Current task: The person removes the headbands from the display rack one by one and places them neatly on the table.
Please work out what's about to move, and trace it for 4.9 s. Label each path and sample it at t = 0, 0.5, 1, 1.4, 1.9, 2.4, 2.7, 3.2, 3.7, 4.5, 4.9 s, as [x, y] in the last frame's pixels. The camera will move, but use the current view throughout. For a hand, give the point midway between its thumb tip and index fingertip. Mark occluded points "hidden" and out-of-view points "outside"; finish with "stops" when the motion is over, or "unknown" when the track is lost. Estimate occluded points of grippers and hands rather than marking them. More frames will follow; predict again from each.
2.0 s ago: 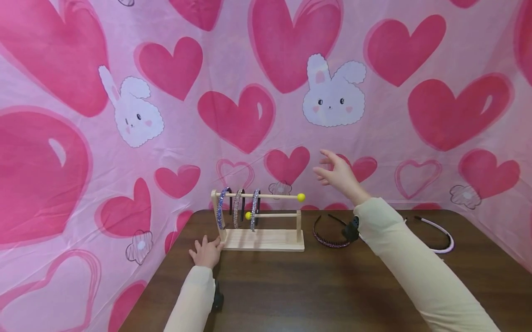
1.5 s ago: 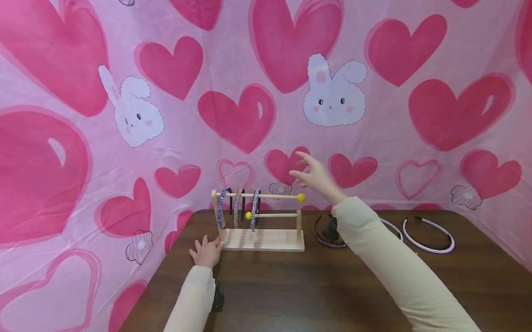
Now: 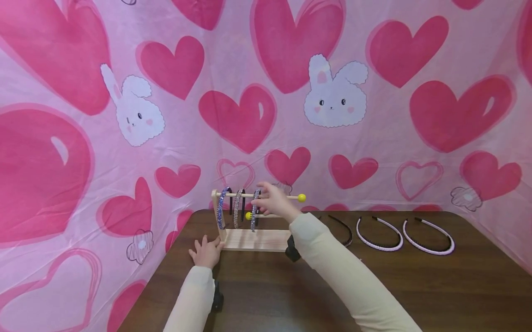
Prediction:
black headband with silver rhinestones: [255, 209] [256, 210] [259, 207] [265, 198] [274, 191] [293, 184] [303, 182] [319, 185] [332, 197] [343, 227] [347, 243]
right hand: [252, 194] [251, 198] [255, 192] [261, 185] [276, 178] [297, 172] [308, 170] [327, 173] [341, 187] [351, 215] [354, 229]

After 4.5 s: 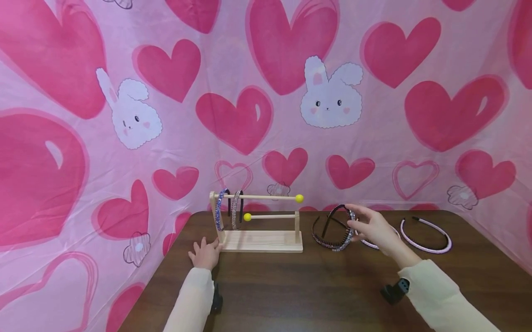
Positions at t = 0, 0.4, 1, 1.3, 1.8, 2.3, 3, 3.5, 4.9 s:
black headband with silver rhinestones: [340, 227] [343, 243] [350, 252] [351, 255] [350, 267] [348, 279] [346, 281] [350, 282] [355, 278]
right hand: [348, 215] [351, 229] [362, 240] [364, 250] [372, 273] [370, 296] [365, 302] [365, 304] [330, 240]

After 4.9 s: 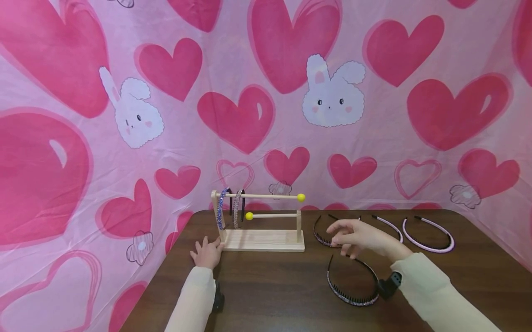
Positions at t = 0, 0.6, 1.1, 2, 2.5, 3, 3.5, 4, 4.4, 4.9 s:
black headband with champagne rhinestones: [239, 208] [239, 208] [239, 208] [239, 208] [239, 208] [238, 209] [240, 206] [244, 200] [249, 195] [266, 188]
right hand: [332, 239] [301, 207] [276, 188] [239, 193] [236, 196] [234, 199] [237, 195] [242, 187] [249, 183] [269, 176]

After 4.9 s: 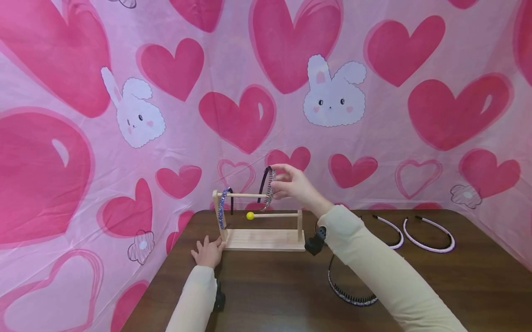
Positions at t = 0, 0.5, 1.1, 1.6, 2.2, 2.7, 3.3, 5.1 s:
black headband with champagne rhinestones: [267, 188] [290, 187] [316, 186] [339, 191] [363, 204] [387, 220] [398, 238] [409, 277]
right hand: [270, 176] [296, 175] [325, 175] [349, 182] [373, 196] [398, 211] [410, 231] [421, 301]

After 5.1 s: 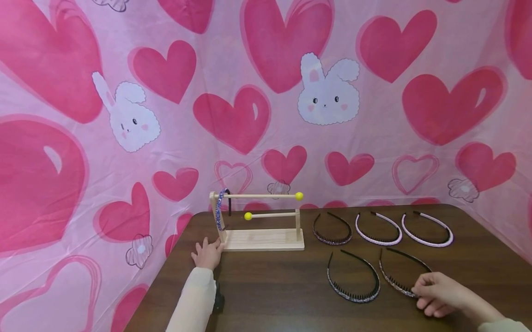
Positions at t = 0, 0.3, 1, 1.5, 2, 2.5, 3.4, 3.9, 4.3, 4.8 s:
right hand: [420, 297] [420, 298] [402, 260] [377, 227] [335, 199] [314, 187] [267, 181] [246, 186] [230, 195] [221, 202]

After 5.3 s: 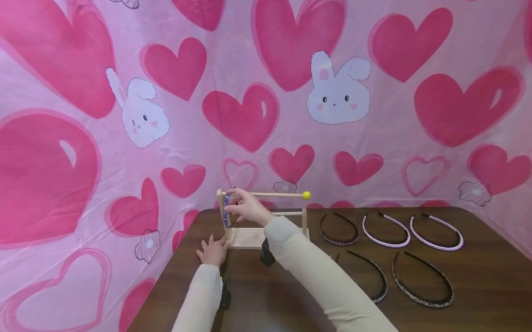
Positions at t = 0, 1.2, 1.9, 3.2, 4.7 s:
black headband with blue-purple rhinestones: [228, 209] [232, 208] [244, 202] [277, 185] [357, 190]
right hand: [223, 202] [230, 202] [244, 193] [284, 177] [372, 184]

